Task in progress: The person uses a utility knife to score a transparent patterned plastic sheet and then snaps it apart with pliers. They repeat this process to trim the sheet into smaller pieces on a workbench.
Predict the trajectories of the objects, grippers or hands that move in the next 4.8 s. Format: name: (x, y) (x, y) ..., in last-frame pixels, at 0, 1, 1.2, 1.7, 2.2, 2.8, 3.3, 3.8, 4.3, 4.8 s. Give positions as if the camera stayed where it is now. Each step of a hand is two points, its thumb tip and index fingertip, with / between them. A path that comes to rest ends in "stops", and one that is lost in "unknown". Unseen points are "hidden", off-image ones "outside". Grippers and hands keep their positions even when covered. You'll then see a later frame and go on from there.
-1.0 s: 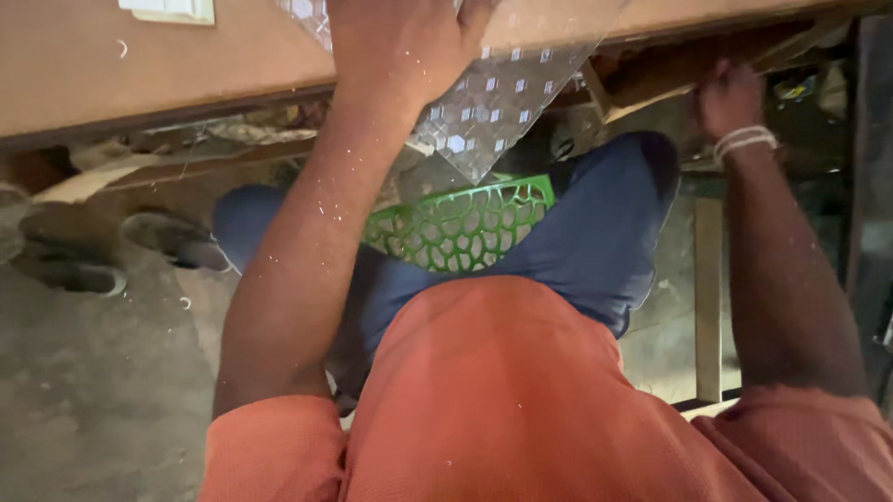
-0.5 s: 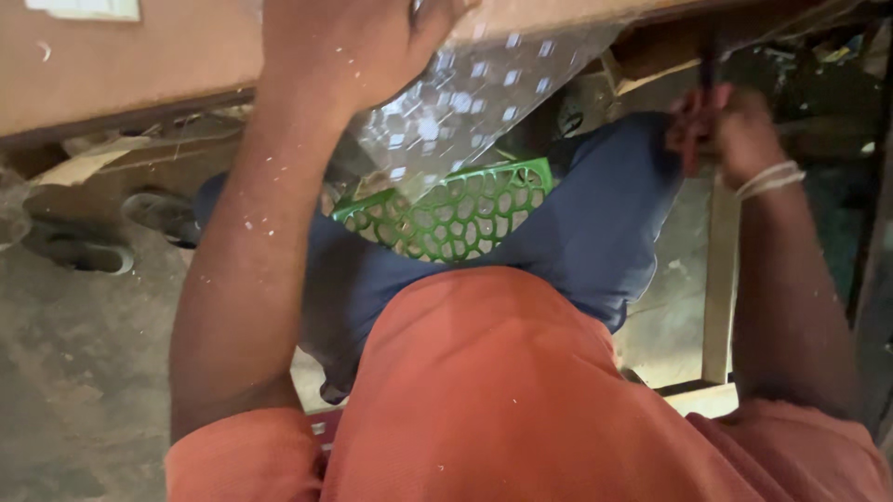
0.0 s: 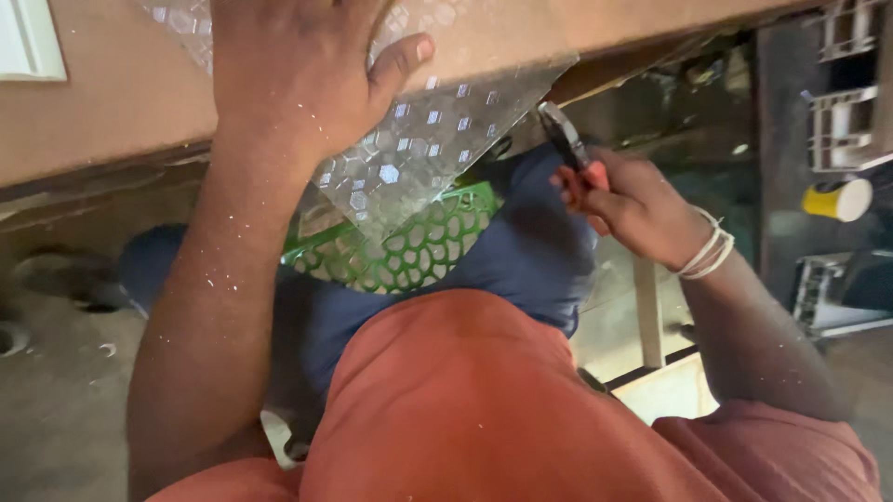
transparent patterned plastic sheet: (380, 70) (360, 46) (359, 39) (370, 15) (377, 10) (386, 22) (366, 6) (364, 9) stops
red-handled pliers: (579, 163) (592, 143) (587, 142) (578, 138) (635, 92) (584, 135) (572, 145) stops
left hand: (410, 53)/outside (424, 44)/outside (421, 42)/outside (408, 40)/outside (405, 34)/outside (401, 30)/outside (415, 28)/outside (420, 27)/outside (417, 31)/outside (412, 30)/outside
right hand: (585, 192)/(569, 190) (596, 178)/(581, 183) (584, 174)/(580, 183) (572, 178)/(571, 184) (636, 73)/(614, 106) (588, 131)/(578, 165) (574, 173)/(564, 170) (578, 169)/(571, 170) (578, 168)/(570, 177) (569, 178)/(571, 192)

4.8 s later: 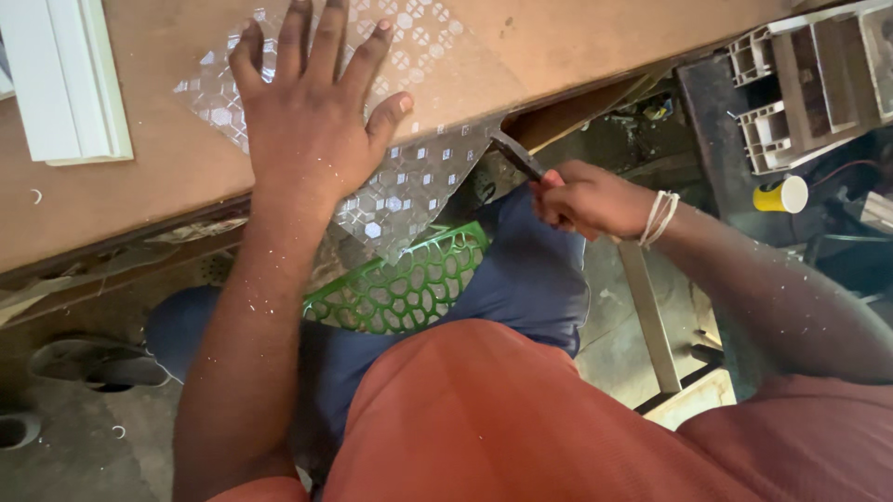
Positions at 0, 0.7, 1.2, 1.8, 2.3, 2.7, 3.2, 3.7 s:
transparent patterned plastic sheet: (357, 95) (360, 91) (363, 93) (364, 87) (420, 156) (420, 156) (420, 156) (407, 131)
red-handled pliers: (539, 174) (530, 180) (523, 179) (525, 176) (639, 142) (577, 240) outside outside
left hand: (395, 101)/(373, 40) (397, 100)/(375, 31) (395, 99)/(374, 33) (385, 86)/(367, 13) (298, 140)/(264, 109) (221, 355)/(221, 332) (408, 13)/outside (395, 62)/(377, 6)
right hand: (544, 206)/(548, 219) (528, 211)/(537, 216) (524, 210)/(532, 219) (524, 191)/(516, 186) (619, 139)/(599, 155) (578, 221)/(559, 243) (607, 17)/outside outside

